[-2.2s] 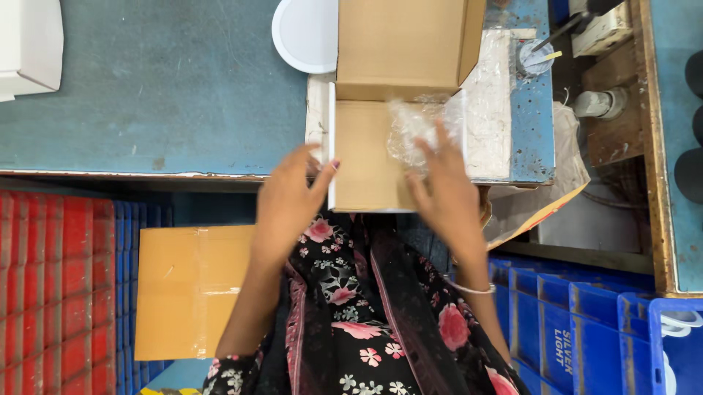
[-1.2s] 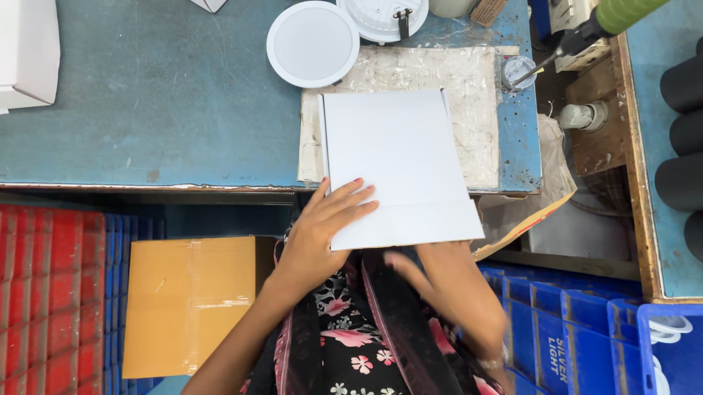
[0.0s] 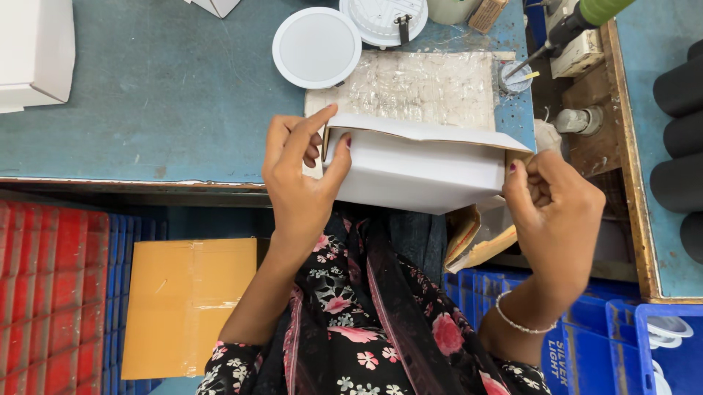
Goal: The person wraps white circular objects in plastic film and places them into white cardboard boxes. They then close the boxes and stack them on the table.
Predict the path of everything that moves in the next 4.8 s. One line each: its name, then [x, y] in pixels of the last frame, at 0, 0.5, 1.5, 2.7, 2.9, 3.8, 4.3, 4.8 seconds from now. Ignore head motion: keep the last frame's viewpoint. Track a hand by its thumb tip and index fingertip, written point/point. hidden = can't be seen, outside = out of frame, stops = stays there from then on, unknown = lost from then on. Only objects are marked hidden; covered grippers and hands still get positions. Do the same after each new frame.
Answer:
white cardboard box: [417, 165] [420, 161] hidden outside stops
white cardboard box: hidden hidden hidden outside outside [410, 157] [417, 143] [406, 142]
left hand: [348, 145]/[334, 107] [371, 170]/[347, 125] unknown
right hand: [514, 164]/[523, 179] [511, 168]/[515, 144] [401, 138]/[403, 122] [414, 130]/[408, 128] [408, 131]/[403, 121] [434, 207]/[424, 206] [457, 148]/[460, 96] [409, 129]/[420, 100]

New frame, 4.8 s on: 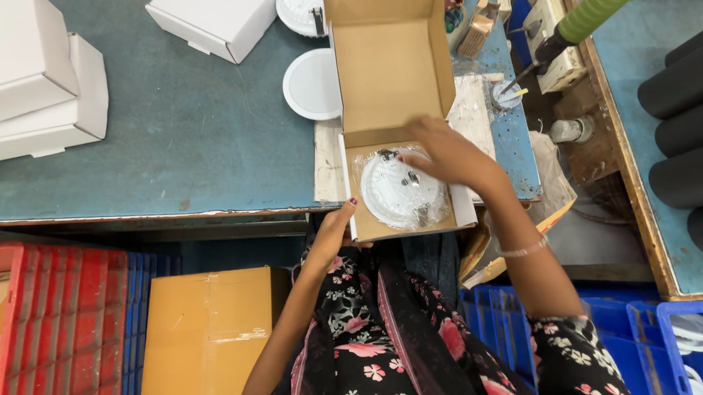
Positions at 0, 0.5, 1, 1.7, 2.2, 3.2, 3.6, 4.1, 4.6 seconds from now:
white cardboard box: [401, 170] [410, 151] stops
round white light: [402, 189] [405, 175] [449, 322] [389, 311] [391, 322] [403, 305] [432, 274] [393, 261] [380, 232]
clear plastic film: [406, 192] [407, 177] [461, 317] [393, 301] [395, 312] [405, 292] [472, 256] [439, 253] [432, 222]
left hand: [350, 201]/[369, 217] [344, 201]/[325, 197] [442, 339]/[462, 296] [401, 288]/[395, 280] [404, 282]/[387, 294] [401, 291]/[401, 288] [404, 293]/[400, 255] [362, 250]/[368, 221] [339, 223]/[351, 201]
right hand: [402, 158]/[410, 131] [428, 161]/[432, 174] [441, 264]/[441, 280] [400, 307]/[393, 290] [409, 300]/[397, 297] [412, 285]/[414, 286] [539, 233]/[510, 228] [485, 238]/[478, 237] [515, 224]/[517, 220]

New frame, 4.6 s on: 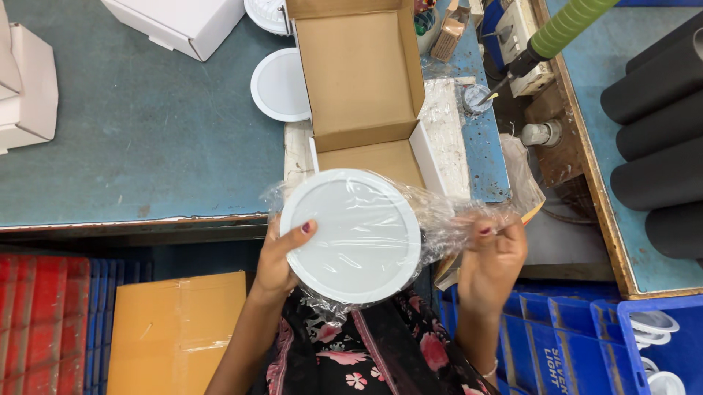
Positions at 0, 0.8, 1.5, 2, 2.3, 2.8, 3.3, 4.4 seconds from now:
round white light: [350, 236] [340, 224] [373, 261] [427, 219] [432, 210] [405, 207] [391, 202] [382, 190]
clear plastic film: [401, 225] [378, 240] [375, 250] [251, 259] [306, 309] [344, 310] [343, 308] [353, 303]
left hand: [308, 228]/[321, 204] [293, 212]/[304, 194] [311, 217]/[328, 234] [193, 215]/[197, 199] [306, 264]/[324, 233] [341, 217]/[376, 244] [344, 219]/[366, 230] [340, 221]/[364, 222]
right hand: [482, 226]/[485, 221] [467, 264]/[444, 275] [426, 268]/[424, 255] [479, 228]/[457, 223] [486, 225]/[459, 220] [461, 223]/[435, 218] [425, 239]/[419, 215] [393, 267]/[415, 205]

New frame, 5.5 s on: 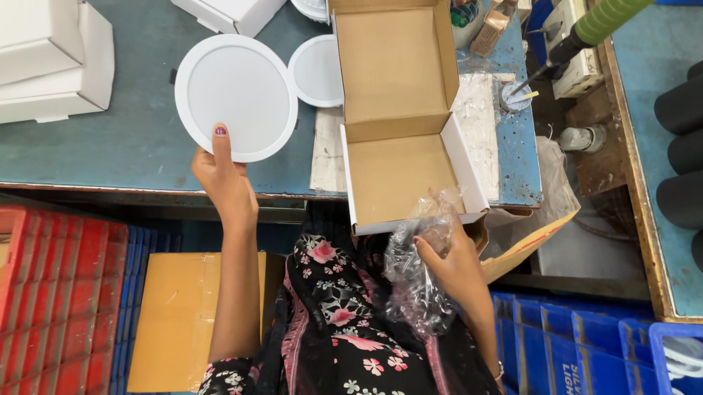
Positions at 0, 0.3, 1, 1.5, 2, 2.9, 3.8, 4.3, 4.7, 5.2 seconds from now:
white cardboard box: [404, 154] [414, 141] [427, 148] [429, 148] [431, 146] [415, 152] [424, 195] [440, 239] [427, 242] [420, 242]
round white light: [236, 99] [236, 83] [322, 70] [329, 63] [307, 40] stops
clear plastic film: [421, 269] [403, 268] [411, 271] [408, 267] [409, 267] [476, 179] [417, 209] [390, 223] [385, 214] [389, 217]
round white light: [319, 70] [319, 70] [319, 70] [336, 90] [319, 65] [302, 72] stops
left hand: [219, 130]/[229, 120] [225, 111]/[224, 100] [322, 108]/[323, 72] [343, 108]/[335, 61] [322, 82]/[317, 36] [378, 48]/outside [358, 247]/[389, 203] [354, 216]/[381, 176] [348, 214]/[369, 179] [343, 223]/[361, 183]
right hand: [417, 244]/[434, 207] [419, 226]/[425, 214] [426, 228]/[428, 219] [423, 228]/[425, 222] [423, 228]/[425, 220] [507, 188]/[499, 182] [432, 208]/[441, 195] [406, 240]/[424, 211] [396, 222]/[402, 205] [390, 235]/[404, 219]

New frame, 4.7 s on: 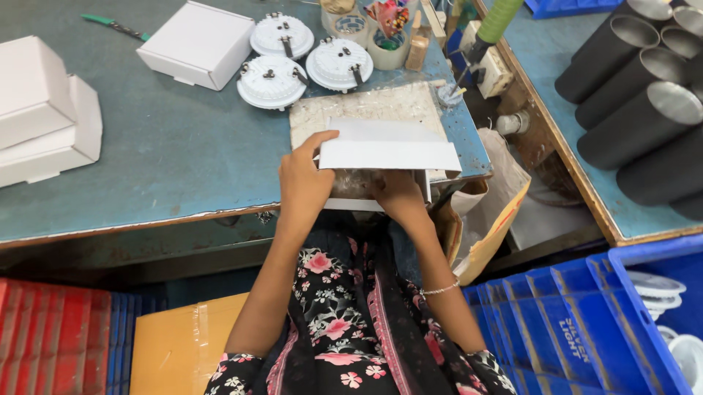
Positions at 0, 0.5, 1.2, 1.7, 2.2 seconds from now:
white cardboard box: [384, 159] [383, 154] [374, 162] [372, 158] [361, 114]
left hand: [324, 164]/[335, 131] [321, 175]/[330, 138] [320, 199]/[331, 161] [324, 186]/[319, 151] [312, 98]/[300, 81]
right hand: [367, 187]/[370, 175] [364, 197]/[373, 186] [431, 217]/[414, 171] [434, 188]/[439, 156] [427, 89]/[438, 110]

